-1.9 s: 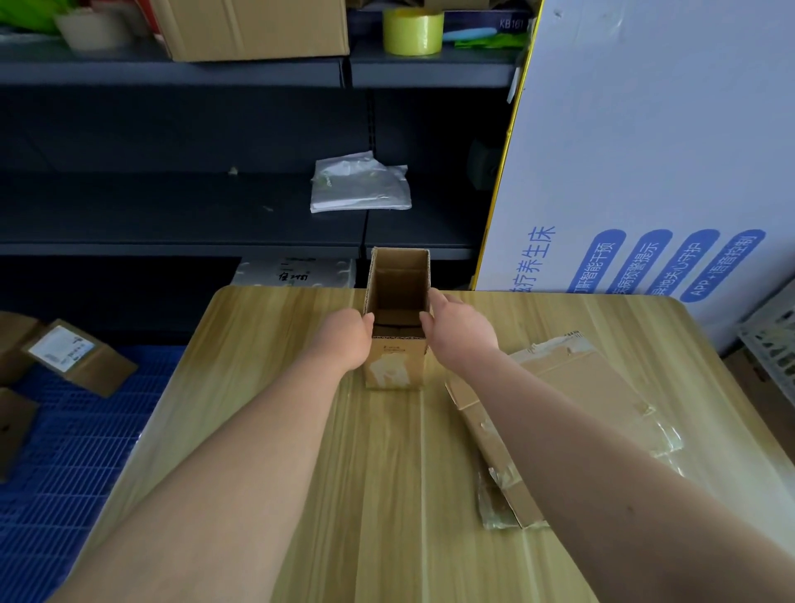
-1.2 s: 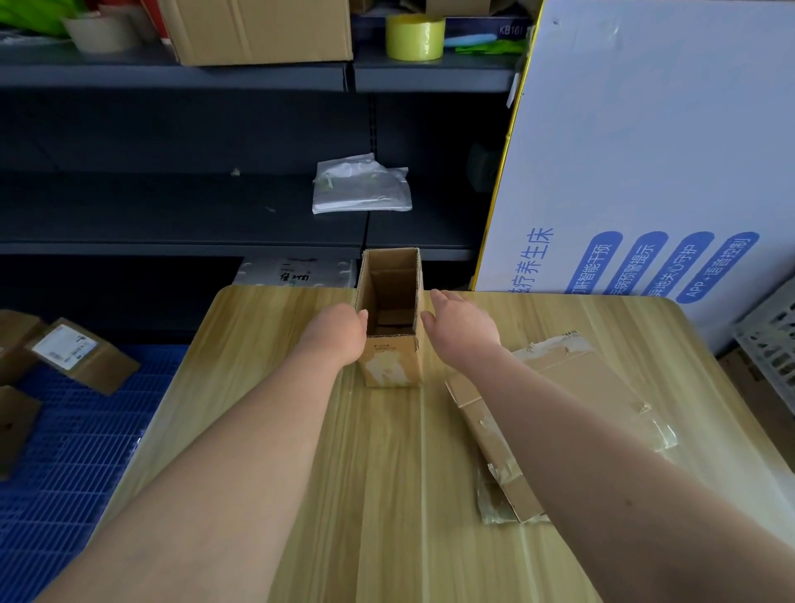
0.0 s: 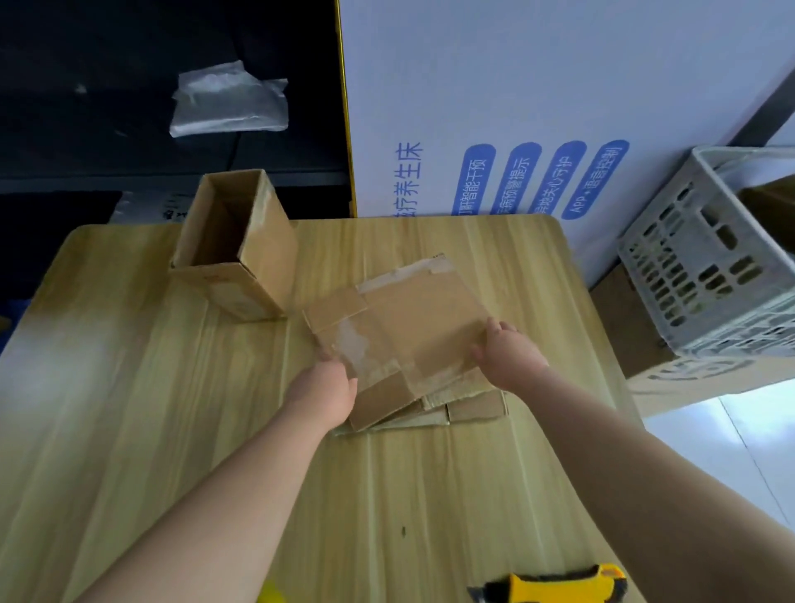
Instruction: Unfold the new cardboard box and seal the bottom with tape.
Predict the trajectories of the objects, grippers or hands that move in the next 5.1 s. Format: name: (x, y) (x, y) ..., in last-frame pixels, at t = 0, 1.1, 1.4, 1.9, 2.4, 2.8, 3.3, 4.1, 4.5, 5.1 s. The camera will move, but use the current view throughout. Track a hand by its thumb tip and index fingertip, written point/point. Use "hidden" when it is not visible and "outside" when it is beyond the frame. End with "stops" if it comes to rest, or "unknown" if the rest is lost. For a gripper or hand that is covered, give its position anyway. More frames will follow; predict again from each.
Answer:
brown cardboard box with flaps: (397, 339) outside outside outside outside outside outside outside outside outside
left hand: (351, 371)/(330, 368) (349, 560)/outside outside outside (255, 577)/outside (279, 577)/outside outside/(288, 566) outside/(300, 601) outside/(250, 513) outside/(293, 557)
right hand: (473, 344)/(490, 323) (582, 530)/(566, 519) (542, 599)/outside outside outside outside/(466, 571) outside/(452, 579) outside (486, 582)/(470, 509) outside/(436, 562)

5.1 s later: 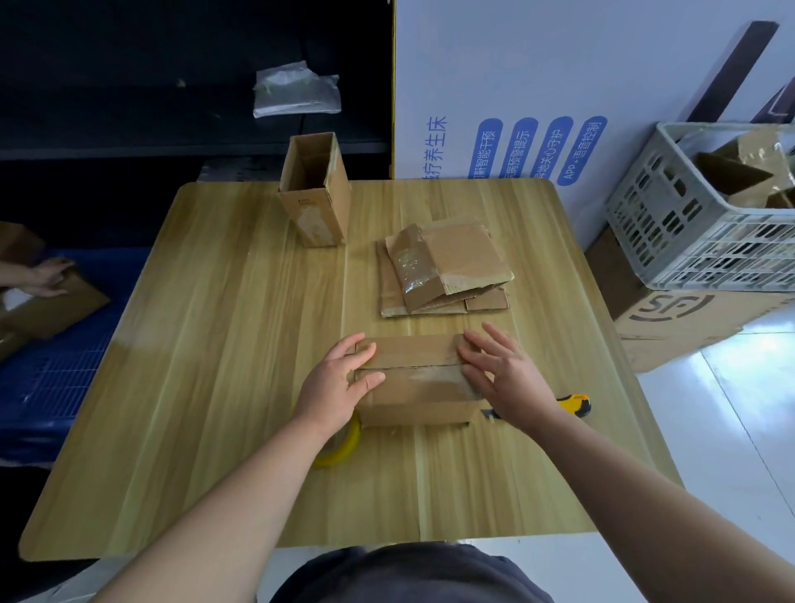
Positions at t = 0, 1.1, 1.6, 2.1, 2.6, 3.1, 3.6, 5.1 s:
brown cardboard box with flaps: (416, 379) (415, 385) (421, 392) stops
yellow roll of packing tape: (333, 439) (310, 392) (377, 351) (396, 346) (428, 341) stops
left hand: (381, 372)/(374, 342) (329, 428)/(273, 353) (396, 393)/(351, 312) (416, 392)/(365, 303) (396, 398)/(382, 337) (391, 352)/(390, 351) (383, 337)/(380, 344) (381, 340)/(384, 354)
right hand: (465, 368)/(460, 350) (416, 371)/(408, 336) (431, 365)/(407, 348) (425, 334)/(409, 330) (458, 328)/(436, 336) (456, 330)/(438, 339) (467, 322)/(463, 314) (469, 340)/(450, 334)

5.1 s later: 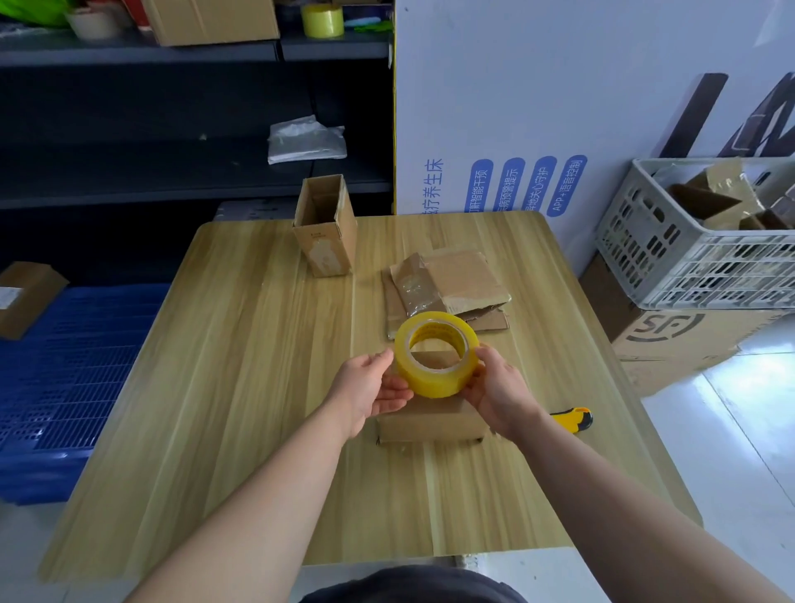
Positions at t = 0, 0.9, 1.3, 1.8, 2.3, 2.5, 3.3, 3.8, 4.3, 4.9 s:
brown cardboard box with flaps: (432, 407) (432, 407) (432, 407) (432, 407) (432, 407) (432, 407) (432, 407) (437, 402) (440, 395) (443, 392)
yellow roll of packing tape: (436, 353) (432, 348) (434, 349) (441, 353) (443, 356) (443, 357) (443, 359) (440, 360) (518, 354) (544, 380)
left hand: (392, 352)/(395, 365) (397, 373)/(391, 362) (390, 364)/(394, 370) (357, 361)/(364, 368) (356, 373)/(365, 384) (358, 374)/(366, 385) (381, 386)/(374, 378) (407, 423)/(392, 344) (401, 427)/(397, 349) (401, 430)/(398, 352)
right hand: (473, 351)/(454, 347) (453, 358)/(455, 311) (458, 353)/(460, 319) (464, 367)/(468, 347) (471, 360)/(474, 337) (469, 363)/(472, 337) (469, 369)/(470, 338) (465, 372)/(463, 340) (543, 362)/(530, 323) (566, 377)/(546, 348)

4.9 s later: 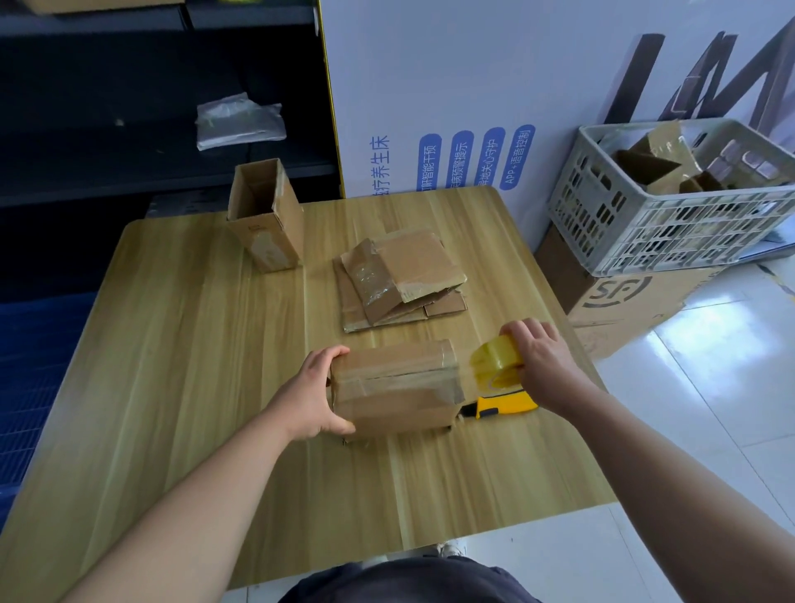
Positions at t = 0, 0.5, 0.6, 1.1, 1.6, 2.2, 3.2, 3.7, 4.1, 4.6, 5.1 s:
brown cardboard box with flaps: (396, 388) (354, 380) (341, 374) (344, 362) (344, 358) (355, 340) stops
yellow roll of packing tape: (499, 363) (457, 387) (434, 391) (417, 407) (421, 415) (425, 417) (405, 424) (408, 423) (390, 443) (381, 455) (348, 470)
yellow and black utility knife: (503, 404) (503, 404) (503, 404) (503, 404) (503, 404) (503, 404) (489, 394) (447, 358) (456, 379) (460, 388) (460, 388)
left hand: (357, 431)/(349, 349) (300, 412)/(314, 331) (275, 380)/(301, 316) (353, 355)/(312, 319) (368, 357)/(350, 325) (379, 379)/(323, 402) (391, 388)/(382, 389) (387, 382)/(379, 389) (379, 397)/(374, 407) (372, 406)/(370, 417) (326, 415)/(327, 425)
right hand: (520, 359)/(499, 330) (455, 388)/(452, 351) (431, 398)/(433, 360) (410, 431)/(418, 385) (423, 405)/(426, 411) (427, 403)/(422, 408) (479, 404)/(477, 397) (431, 362)/(427, 368) (451, 385)/(447, 382) (372, 373)/(355, 337) (370, 395)/(358, 346)

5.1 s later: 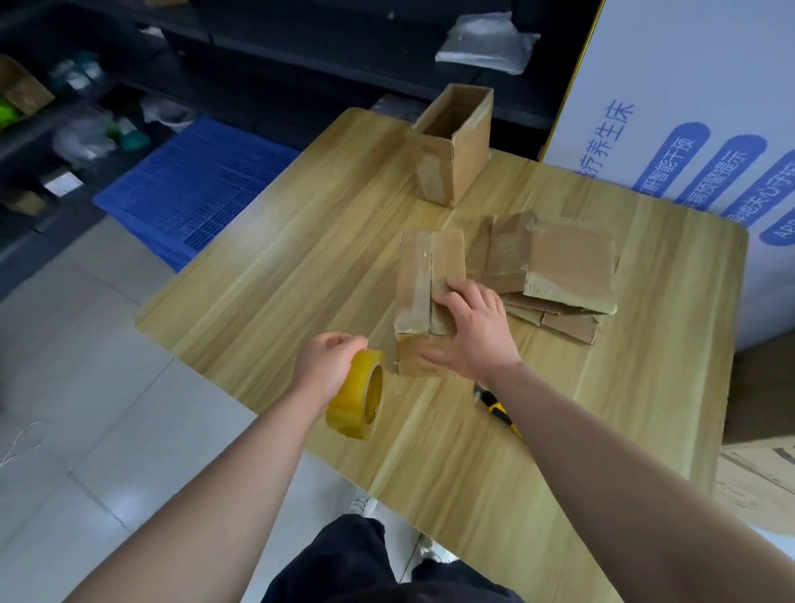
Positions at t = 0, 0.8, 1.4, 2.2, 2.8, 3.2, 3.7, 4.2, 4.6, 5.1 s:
brown cardboard box with flaps: (430, 293) (423, 295) (391, 315) (391, 315) (391, 315) (391, 315) (401, 309) (396, 305) stops
yellow roll of packing tape: (356, 393) (322, 278) (401, 223) (489, 248) (504, 278) (516, 281) (509, 245) (500, 175) (499, 161) (521, 284)
left hand: (369, 338)/(364, 346) (342, 224)/(340, 231) (397, 163)/(398, 174) (413, 195)/(408, 195) (396, 223)/(389, 227) (392, 227)/(390, 225) (435, 299)/(422, 264) (433, 211)/(438, 215) (471, 224)/(472, 232) (419, 212)/(408, 226)
right hand: (416, 349)/(438, 302) (431, 258)/(454, 225) (403, 240)/(419, 230) (476, 225)/(490, 245) (483, 252)/(510, 276) (501, 256)/(521, 280) (491, 208)/(513, 237) (489, 134)/(509, 160) (516, 114)/(519, 148) (511, 254)/(526, 279)

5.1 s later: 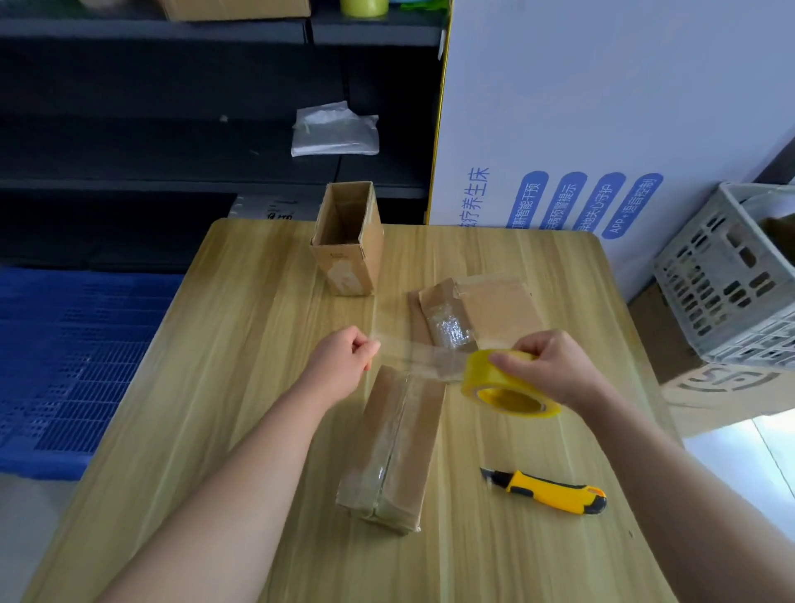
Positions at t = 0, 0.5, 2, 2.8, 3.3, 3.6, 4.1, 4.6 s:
brown cardboard box with flaps: (393, 448) (393, 448) (364, 446) (406, 477) stops
yellow roll of packing tape: (511, 383) (500, 396) (443, 494) (445, 493) (419, 496) (411, 495) (396, 496) (378, 482)
yellow and black utility knife: (548, 491) (548, 491) (548, 491) (548, 491) (539, 488) (496, 452) (463, 431) (497, 454)
left hand: (375, 339)/(369, 358) (377, 354)/(369, 364) (386, 394)/(368, 361) (438, 456)/(421, 449) (416, 460)/(412, 452) (409, 446)/(406, 447) (397, 439)/(394, 444) (387, 437)/(382, 447)
right hand: (489, 357)/(510, 375) (480, 378)/(509, 397) (441, 474)/(454, 500) (447, 478)/(442, 500) (536, 486)/(522, 470) (478, 448)/(462, 437) (437, 428)/(443, 426) (494, 458)/(483, 437)

